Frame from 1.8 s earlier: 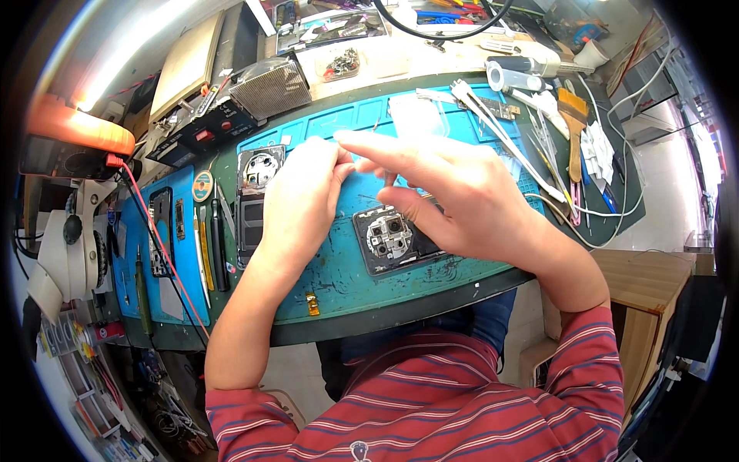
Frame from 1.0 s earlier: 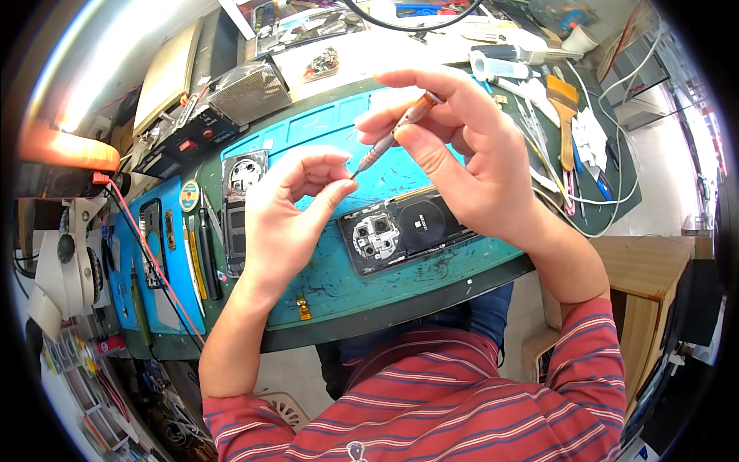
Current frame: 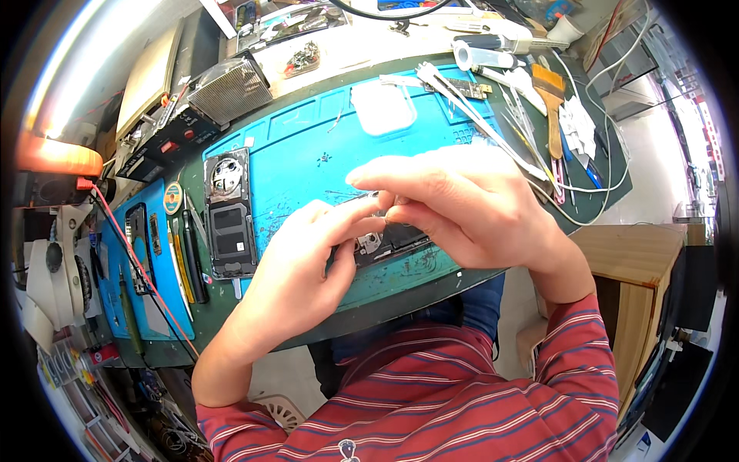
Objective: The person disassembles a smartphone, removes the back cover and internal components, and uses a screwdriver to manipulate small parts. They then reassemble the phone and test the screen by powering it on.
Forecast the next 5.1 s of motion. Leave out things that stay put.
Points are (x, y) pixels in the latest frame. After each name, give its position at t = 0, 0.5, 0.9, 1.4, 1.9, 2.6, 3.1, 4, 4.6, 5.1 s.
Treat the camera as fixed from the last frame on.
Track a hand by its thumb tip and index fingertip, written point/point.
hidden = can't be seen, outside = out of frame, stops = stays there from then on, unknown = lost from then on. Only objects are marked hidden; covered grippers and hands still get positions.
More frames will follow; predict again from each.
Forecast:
silver precision screwdriver with orange cap: (386, 206) hidden hidden hidden hidden hidden (399, 169) (402, 194) hidden hidden
left hand: (349, 245)/(381, 202) (343, 245)/(369, 206) (294, 174)/(296, 155) (316, 165)/(304, 165) (291, 165)/(289, 154) (310, 168)/(313, 145) (352, 205)/(354, 168) (336, 216)/(343, 181) (347, 265)/(343, 235) (344, 268)/(338, 234)
right hand: (400, 208)/(359, 177) (395, 221)/(351, 196) (395, 213)/(348, 180) (384, 242)/(341, 188) (365, 224)/(332, 172) (373, 214)/(342, 155) (393, 182)/(373, 101) (409, 196)/(378, 122) (392, 256)/(353, 226) (385, 272)/(337, 262)

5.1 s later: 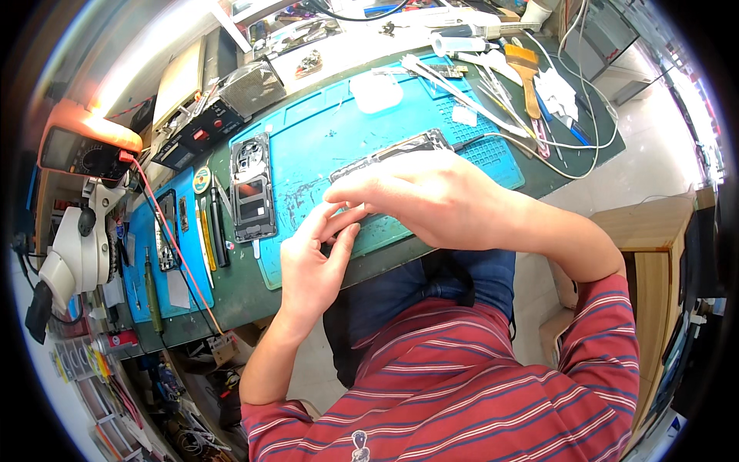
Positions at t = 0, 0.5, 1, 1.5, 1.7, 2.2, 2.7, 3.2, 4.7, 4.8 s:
silver precision screwdriver with orange cap: hidden hidden hidden hidden hidden hidden (432, 232) (430, 240) (422, 146) (423, 147)
left hand: (352, 228)/(345, 198) (310, 157)/(307, 147) (327, 138)/(322, 132) (325, 140)/(319, 134) (325, 141)/(320, 135) (309, 136)/(304, 131) (359, 245)/(376, 213) (355, 247)/(378, 210) (351, 215)/(339, 182) (352, 215)/(338, 183)
right hand: (382, 211)/(337, 190) (385, 189)/(350, 159) (374, 197)/(332, 160) (369, 194)/(325, 163) (364, 203)/(322, 167) (368, 198)/(319, 162) (423, 238)/(395, 203) (422, 247)/(397, 203) (389, 180)/(400, 102) (390, 177)/(398, 100)

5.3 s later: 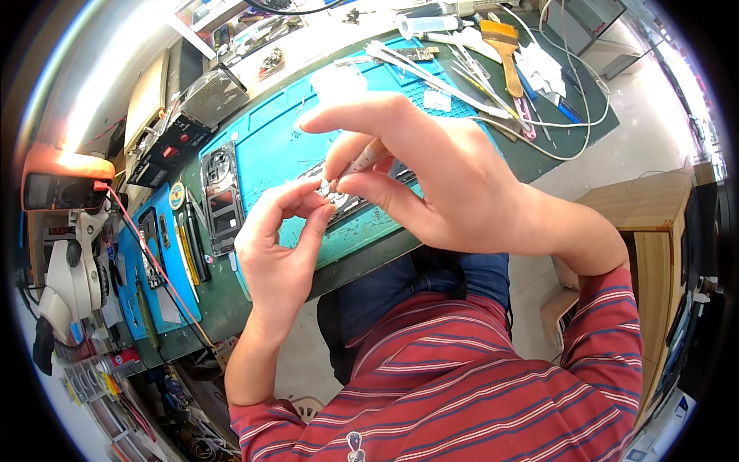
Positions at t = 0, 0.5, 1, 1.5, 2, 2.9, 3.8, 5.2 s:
silver precision screwdriver with orange cap: (361, 162) (354, 174) (360, 157) (356, 174) (356, 175) (355, 177) (350, 173) (293, 135)
left hand: (328, 208)/(315, 181) (328, 212)/(318, 185) (328, 211)/(318, 183) (336, 211)/(325, 181) (342, 224)/(337, 182) (285, 144)/(278, 138) (281, 139)/(276, 133) (291, 181)/(279, 154)
right hand: (356, 177)/(310, 121) (352, 195)/(298, 150) (361, 177)/(309, 128) (361, 186)/(313, 149) (368, 190)/(330, 158) (346, 197)/(308, 142) (347, 193)/(303, 134) (294, 150)/(249, 96)

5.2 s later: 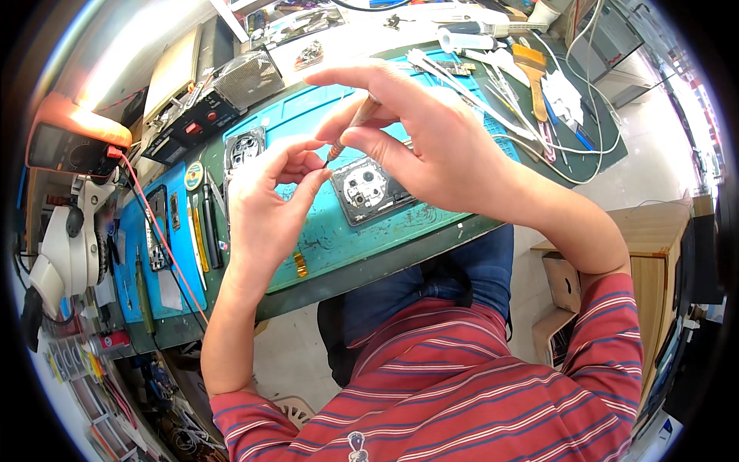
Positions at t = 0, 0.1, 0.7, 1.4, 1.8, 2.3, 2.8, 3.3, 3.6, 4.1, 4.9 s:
silver precision screwdriver with orange cap: (353, 126) (352, 126) (345, 145) (338, 164) (337, 160) (334, 160) (341, 99) (340, 107) (341, 112) (355, 189) hidden
left hand: (327, 174)/(318, 146) (325, 174)/(315, 145) (322, 209)/(324, 177) (323, 130)/(320, 123) (329, 129)/(323, 123) (313, 130)/(308, 120) (315, 153)/(315, 137) (318, 156)/(318, 138) (325, 164)/(321, 136) (337, 244)/(340, 206) (332, 246)/(333, 210)
right hand: (349, 141)/(317, 79) (345, 145)/(315, 86) (348, 175)/(312, 148) (340, 179)/(291, 126) (339, 173)/(289, 126) (335, 172)/(281, 127) (344, 102)/(314, 44) (340, 112)/(311, 57) (342, 120)/(313, 70) (364, 205)/(320, 164) (368, 227)/(315, 203)

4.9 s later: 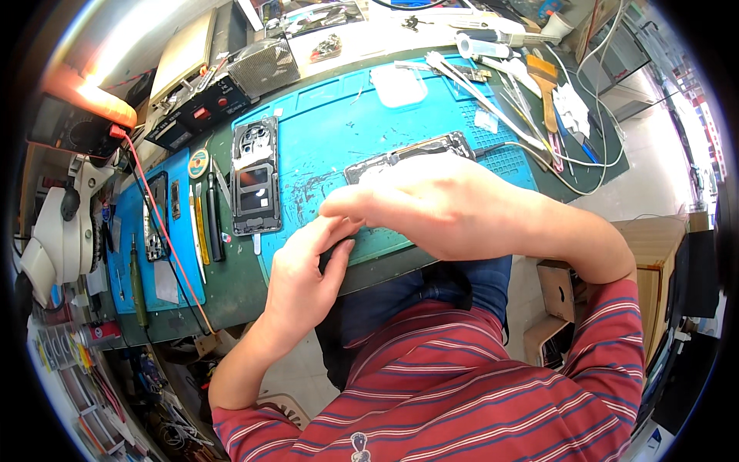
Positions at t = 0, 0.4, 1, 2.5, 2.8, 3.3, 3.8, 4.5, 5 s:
silver precision screwdriver with orange cap: hidden hidden hidden (397, 111) (400, 107) (399, 107) (400, 98) (369, 132) (367, 133)
left hand: (341, 244)/(345, 207) (324, 189)/(324, 164) (355, 137)/(350, 129) (336, 168)/(327, 135) (330, 161)/(320, 132) (311, 146)/(308, 125) (286, 138)/(292, 112) (339, 179)/(340, 139) (334, 182)/(335, 144)
right hand: (386, 226)/(336, 198) (374, 216)/(330, 164) (386, 212)/(325, 163) (396, 113)/(390, 39) (396, 102)/(396, 55) (399, 104)/(409, 82) (406, 96)/(416, 77) (366, 132)/(345, 96) (362, 153)/(328, 120)

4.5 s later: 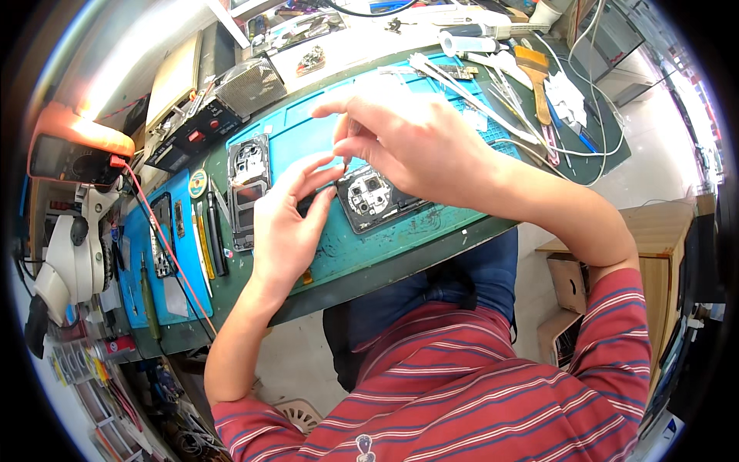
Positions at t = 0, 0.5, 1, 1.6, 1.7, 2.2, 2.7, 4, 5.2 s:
silver precision screwdriver with orange cap: (350, 146) (350, 145) (349, 145) (342, 152) (337, 146) (336, 140) (350, 117) (362, 145) (350, 147)
left hand: (330, 191)/(327, 152) (326, 194)/(324, 157) (319, 153)/(315, 137) (333, 137)/(326, 131) (334, 138)/(328, 131) (313, 135)/(313, 121) (332, 161)/(328, 140) (343, 192)/(350, 166) (333, 142)/(323, 136)
right hand: (347, 145)/(322, 112) (348, 165)/(310, 136) (357, 146)/(318, 103) (337, 152)/(295, 108) (335, 154)/(289, 107) (339, 151)/(295, 100) (351, 118)/(322, 64) (363, 153)/(328, 108) (347, 174)/(302, 116)

